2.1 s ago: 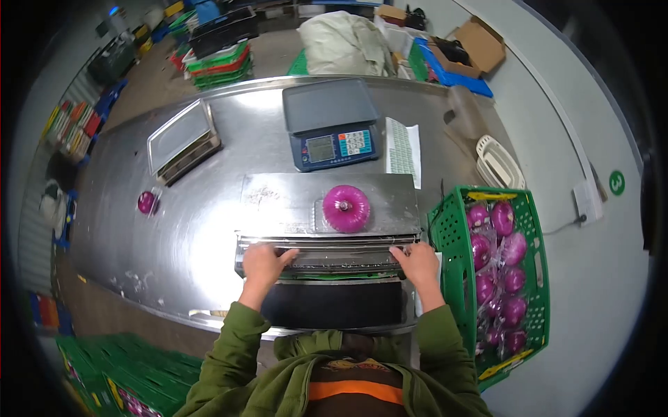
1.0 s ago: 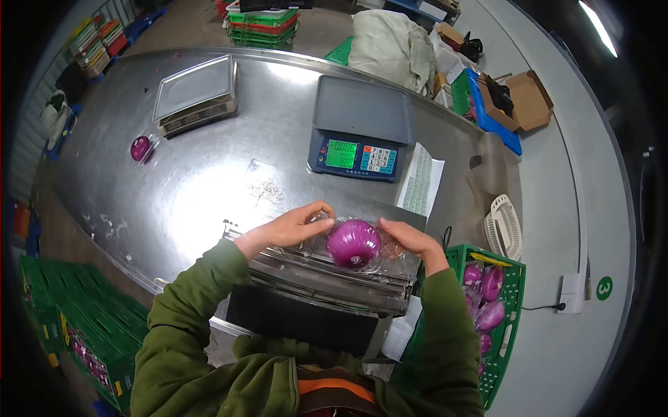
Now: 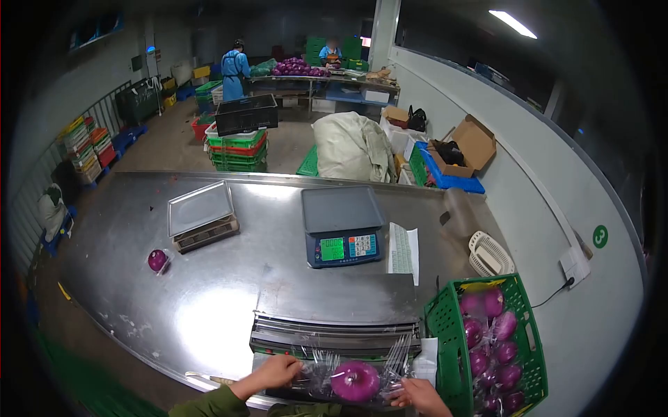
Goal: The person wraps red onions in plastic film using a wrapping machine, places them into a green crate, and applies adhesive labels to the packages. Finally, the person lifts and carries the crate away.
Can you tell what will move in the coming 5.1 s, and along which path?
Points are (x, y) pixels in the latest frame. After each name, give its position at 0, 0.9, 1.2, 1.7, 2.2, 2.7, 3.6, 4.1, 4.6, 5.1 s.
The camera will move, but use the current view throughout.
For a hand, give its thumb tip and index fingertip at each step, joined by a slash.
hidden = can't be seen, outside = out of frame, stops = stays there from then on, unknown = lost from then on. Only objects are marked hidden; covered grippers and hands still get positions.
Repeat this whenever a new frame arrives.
large red onion in clear packaging: (355, 382) outside outside outside (503, 399) (484, 387) stops
red onion in clear packaging: (158, 261) (158, 261) (158, 261) (158, 261) (158, 261) (158, 261) (158, 261) (162, 278) (166, 293) (340, 298)
left hand: (304, 362)/(302, 370) (374, 401)/(364, 400) outside (423, 398)/outside (485, 372)/(502, 351) (475, 367)/(490, 354) (271, 305)/(270, 300) unknown
right hand: (401, 379)/(395, 389) outside/(369, 416) outside/(375, 416) outside (505, 394)/(514, 396) (485, 377)/(494, 388) (484, 384)/(484, 385) unknown

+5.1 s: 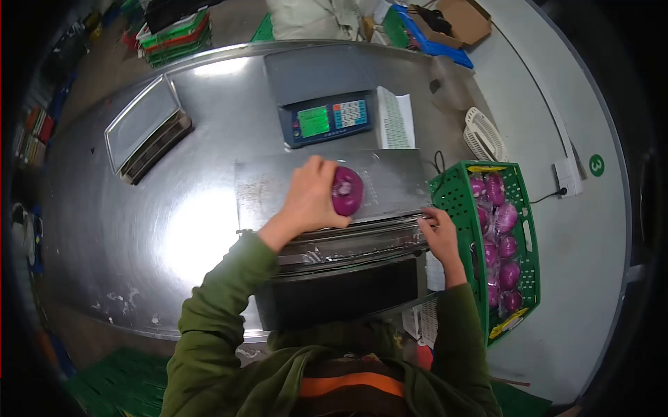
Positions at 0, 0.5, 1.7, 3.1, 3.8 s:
red onion in clear packaging: (344, 191) (360, 193) (363, 195) (385, 341) (451, 358)
left hand: (345, 214)/(336, 167) (315, 252)/(292, 255) (338, 192)/(334, 200) (396, 309)/(384, 314) (454, 329)/(449, 339)
right hand: (420, 221)/(425, 209) (408, 229)/(420, 231) (403, 174)/(398, 190) (407, 343)/(396, 330) (471, 372)/(471, 349)

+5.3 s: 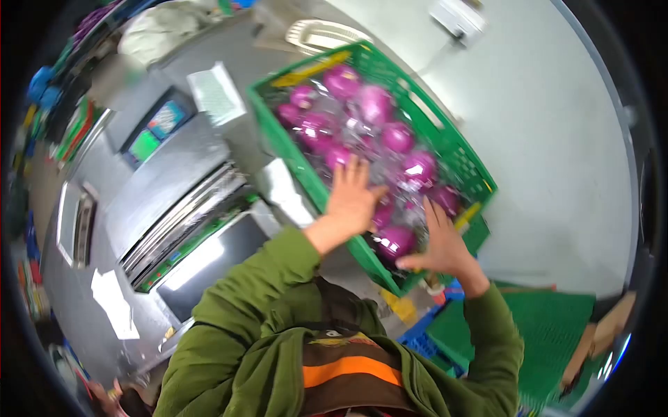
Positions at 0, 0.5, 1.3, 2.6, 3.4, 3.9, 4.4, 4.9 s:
sheet of adhesive labels: (216, 94) (216, 94) (217, 96) (164, 163) (235, 227) (266, 227) (282, 243) (294, 242)
left hand: (371, 228)/(384, 186) (242, 252)/(250, 237) (254, 330)/(250, 314) (84, 213)/(60, 187) (149, 207)/(156, 202) (192, 191)/(199, 187) (236, 198)/(239, 192) (266, 202)/(267, 195)
right hand: (403, 258)/(426, 200) (335, 156)/(331, 114) (186, 104)/(181, 109) (111, 178)/(94, 172) (222, 195)/(216, 160) (268, 205)/(281, 199) (302, 221)/(309, 212) (312, 214)/(308, 192)

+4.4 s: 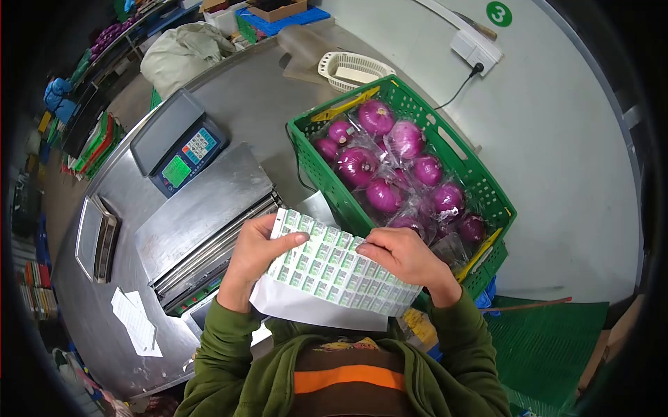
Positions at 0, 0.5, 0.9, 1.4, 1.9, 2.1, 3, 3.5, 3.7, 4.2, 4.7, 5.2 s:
sheet of adhesive labels: (332, 273) (350, 273) (372, 272) (375, 274) (370, 272) (379, 270) (377, 254) (367, 220) (370, 213) (380, 213) (380, 220) (373, 222)
left hand: (302, 234)/(303, 229) (329, 238)/(328, 232) (346, 225)/(346, 220) (347, 228)/(347, 221) (340, 226)/(339, 219) (352, 222)/(352, 216) (343, 205)/(347, 205) (342, 185)/(348, 188) (344, 177)/(350, 185) (327, 160)/(339, 176) (325, 166)/(338, 182) (321, 172)/(333, 188)
right hand: (363, 255)/(366, 246) (374, 249)/(371, 230) (383, 245)/(386, 237) (491, 205)/(494, 207) (486, 205)/(491, 202) (469, 185)/(467, 183) (440, 155)/(444, 145) (369, 190)/(367, 169) (365, 179)/(362, 166) (420, 127)/(418, 126) (420, 120)/(424, 127) (399, 102)/(404, 99)

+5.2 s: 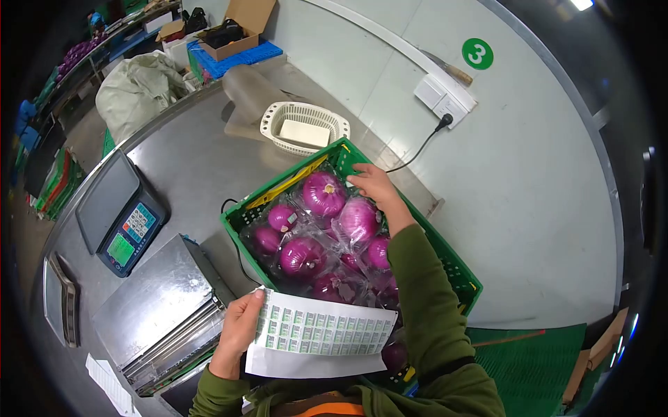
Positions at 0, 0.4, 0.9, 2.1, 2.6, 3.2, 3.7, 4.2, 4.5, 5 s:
sheet of adhesive labels: (320, 336) (308, 326) (301, 334) (289, 354) (289, 378) (287, 386) (288, 383) (261, 360) (258, 361) (261, 356)
left hand: (258, 292)/(274, 304) (252, 287)/(266, 297) (246, 295)/(260, 304) (225, 326)/(230, 319) (230, 351)/(228, 340) (227, 356)/(227, 346) (233, 349)/(235, 338) (204, 342)/(208, 334) (196, 344)/(199, 334) (194, 340)/(197, 331)
right hand: (350, 178)/(356, 170) (320, 187)/(326, 169) (270, 272)/(272, 268) (346, 336)/(334, 297) (350, 348)/(348, 340) (350, 365)/(349, 351) (349, 363)/(347, 359) (376, 278)/(373, 276) (359, 272)/(368, 267) (384, 315)/(388, 302)

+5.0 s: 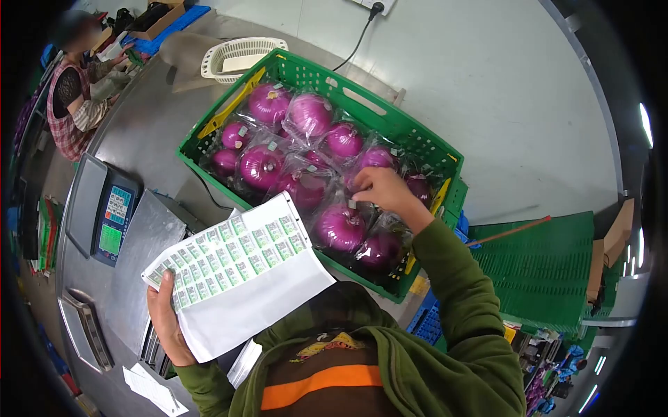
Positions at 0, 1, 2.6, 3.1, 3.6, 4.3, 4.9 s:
large red onion in clear packaging: (340, 226) (340, 226) hidden (490, 390) outside outside outside
red onion in clear packaging: (380, 250) (380, 250) hidden hidden outside outside outside
sheet of adhesive labels: (239, 275) (142, 147) (158, 143) hidden hidden hidden hidden
green plastic crate with yellow handles: (324, 170) (319, 167) hidden (399, 338) outside outside outside
left hand: (166, 271)/(171, 264) (126, 163)/(131, 160) unknown
right hand: (358, 199)/(359, 186) (436, 214)/(452, 204) unknown

